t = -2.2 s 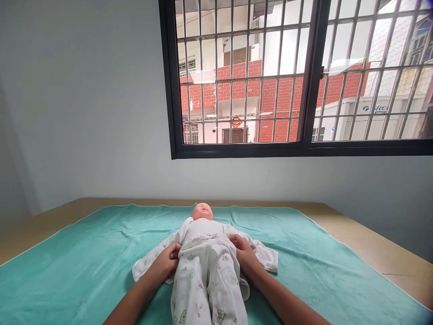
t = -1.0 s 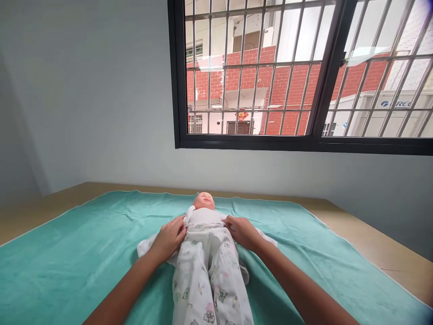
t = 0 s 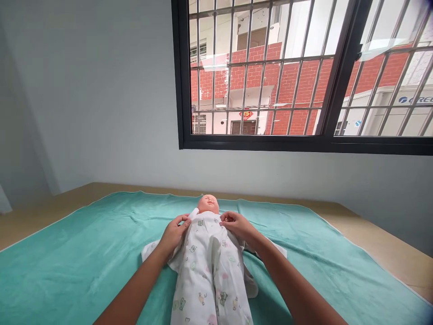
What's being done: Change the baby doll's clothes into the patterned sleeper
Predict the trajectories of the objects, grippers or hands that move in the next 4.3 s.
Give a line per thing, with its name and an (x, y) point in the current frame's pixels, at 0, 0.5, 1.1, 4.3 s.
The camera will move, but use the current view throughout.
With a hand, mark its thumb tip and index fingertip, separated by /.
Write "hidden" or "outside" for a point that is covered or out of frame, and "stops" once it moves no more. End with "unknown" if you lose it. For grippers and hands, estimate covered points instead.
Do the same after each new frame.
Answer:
white patterned baby pants: (210, 262) (210, 266) (212, 265) (216, 295)
left hand: (192, 218)/(193, 224) (196, 221)/(196, 226) (190, 243)/(190, 241) outside
right hand: (221, 223)/(222, 224) (221, 217)/(225, 222) (223, 220)/(227, 225) outside

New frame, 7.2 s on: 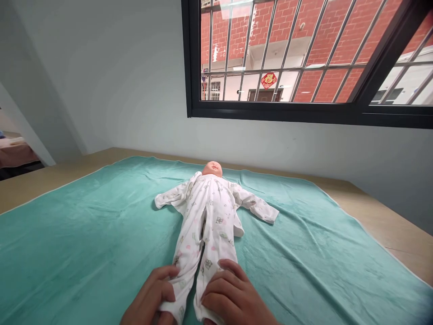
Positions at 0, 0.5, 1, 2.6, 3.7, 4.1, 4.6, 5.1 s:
white patterned baby pants: (208, 227) (209, 226) (215, 221) stops
white patterned baby top: (218, 187) (218, 187) (218, 187) (220, 190) (216, 190) (217, 190) (229, 197) (224, 199)
right hand: (202, 320)/(205, 306) (206, 302)/(201, 304) (227, 257)/(218, 254) unknown

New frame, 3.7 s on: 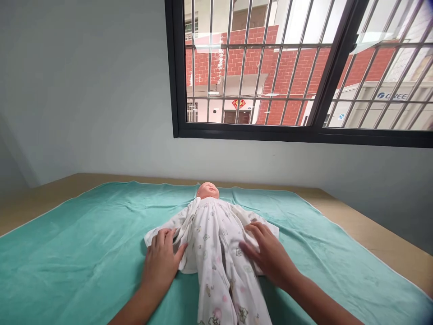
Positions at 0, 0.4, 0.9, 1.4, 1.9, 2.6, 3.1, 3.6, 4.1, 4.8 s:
white patterned baby top: (216, 217) (217, 216) (232, 224) (225, 225) (217, 224) (219, 227) (222, 225) (218, 227) (217, 231) (218, 231)
left hand: (182, 240)/(177, 233) (183, 237)/(180, 246) (229, 234)/(230, 238) (210, 197)/(207, 200) (201, 200)/(198, 203) (212, 203)/(206, 209) (211, 260)/(227, 246) (218, 261)/(220, 267) (173, 231)/(171, 218) (149, 234)/(146, 235)
right hand: (244, 244)/(242, 238) (252, 239)/(256, 247) (266, 224)/(263, 218) (251, 229)/(246, 224) (228, 188)/(231, 193) (230, 222)/(232, 219) (221, 221)/(230, 226) (226, 197)/(227, 202) (242, 214)/(238, 211) (280, 220)/(279, 223)

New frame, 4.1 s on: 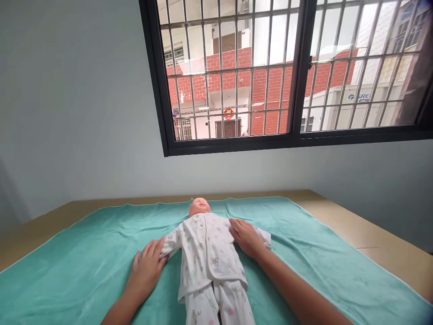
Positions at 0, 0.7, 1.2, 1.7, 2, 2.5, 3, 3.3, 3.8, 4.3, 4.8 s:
left hand: (165, 254)/(164, 239) (140, 260)/(139, 261) (145, 258)/(142, 261) (140, 262)/(137, 259) (136, 265)/(136, 259) (155, 254)/(153, 269) (200, 213)/(203, 217) (202, 210)/(202, 212) (204, 208)/(204, 208) (204, 208)/(203, 210) (203, 209)/(203, 212)
right hand: (232, 226)/(229, 224) (270, 228)/(270, 231) (264, 234)/(266, 234) (268, 232)/(266, 231) (267, 231)/(266, 231) (236, 224)/(233, 225) (203, 215)/(206, 216) (208, 208)/(206, 215) (204, 208)/(207, 213) (204, 209)/(206, 215) (202, 217)/(205, 217)

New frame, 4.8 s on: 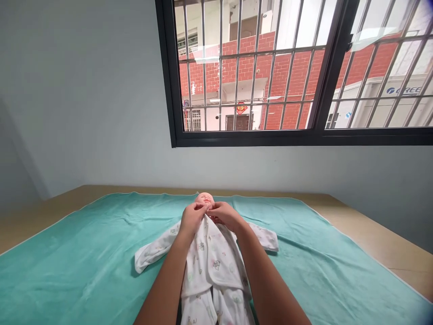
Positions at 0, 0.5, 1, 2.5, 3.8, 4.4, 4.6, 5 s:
left hand: (209, 204)/(209, 206) (207, 205)/(204, 203) (203, 217)/(200, 219) (204, 219)/(199, 221) (208, 214)/(204, 213) (207, 216)/(209, 212) (211, 212)/(212, 212) (206, 214)/(213, 207)
right hand: (207, 212)/(211, 212) (206, 209)/(210, 209) (206, 218)/(218, 223) (209, 227)/(215, 223) (207, 212)/(210, 218) (212, 220)/(211, 219) stops

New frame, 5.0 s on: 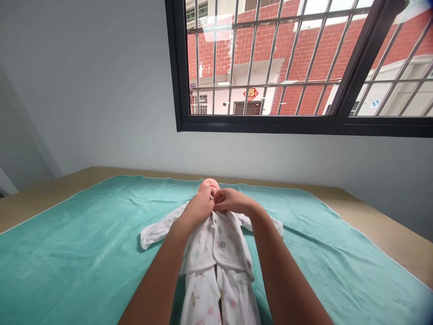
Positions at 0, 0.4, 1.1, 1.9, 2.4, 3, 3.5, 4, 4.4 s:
left hand: (212, 200)/(219, 194) (216, 196)/(215, 192) (209, 216)/(208, 218) (218, 224)/(216, 225) stops
right hand: (215, 208)/(218, 207) (214, 200)/(214, 197) (213, 216)/(225, 222) (229, 215)/(234, 220) (215, 220)/(225, 229) (216, 216)/(222, 224) (218, 218)/(222, 226) (218, 216)/(219, 230) (215, 227)/(217, 225)

